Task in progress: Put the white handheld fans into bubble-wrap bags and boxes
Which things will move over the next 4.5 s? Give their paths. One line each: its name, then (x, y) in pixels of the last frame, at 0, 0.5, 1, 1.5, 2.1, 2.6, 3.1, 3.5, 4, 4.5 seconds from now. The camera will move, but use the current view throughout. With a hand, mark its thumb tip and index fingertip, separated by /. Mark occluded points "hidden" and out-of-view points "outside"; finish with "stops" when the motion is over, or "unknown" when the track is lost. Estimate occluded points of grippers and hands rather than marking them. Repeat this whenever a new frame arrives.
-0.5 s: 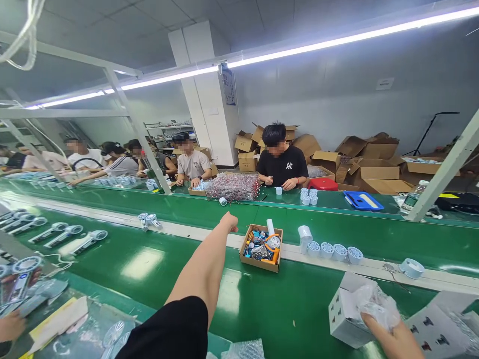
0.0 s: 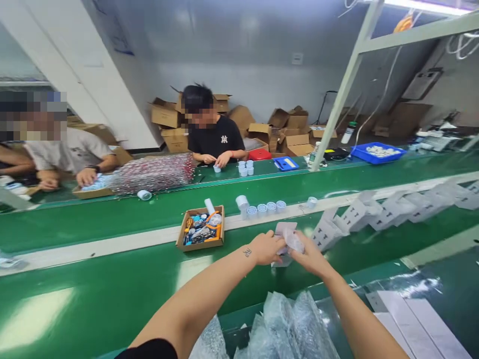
white product box: (283, 249) (287, 247) (287, 245) (307, 243) stops
white product box: (392, 333) (392, 333) (392, 333) (387, 353) (380, 344) (397, 331) outside (377, 325) (306, 255) (269, 248)
bubble-wrapped handheld fan: (312, 325) (312, 325) (312, 325) (312, 325) (330, 358) (370, 335) (394, 323) hidden hidden hidden
left hand: (283, 263)/(287, 247) (283, 260)/(289, 243) (285, 254)/(281, 244) outside outside (363, 310)/(341, 275) (390, 346)/(382, 319) outside/(378, 327) (303, 262)/(296, 239) (302, 337)/(315, 325)
right hand: (291, 251)/(285, 233) (298, 251)/(294, 242) (347, 273)/(339, 260) outside outside outside/(369, 330) unknown

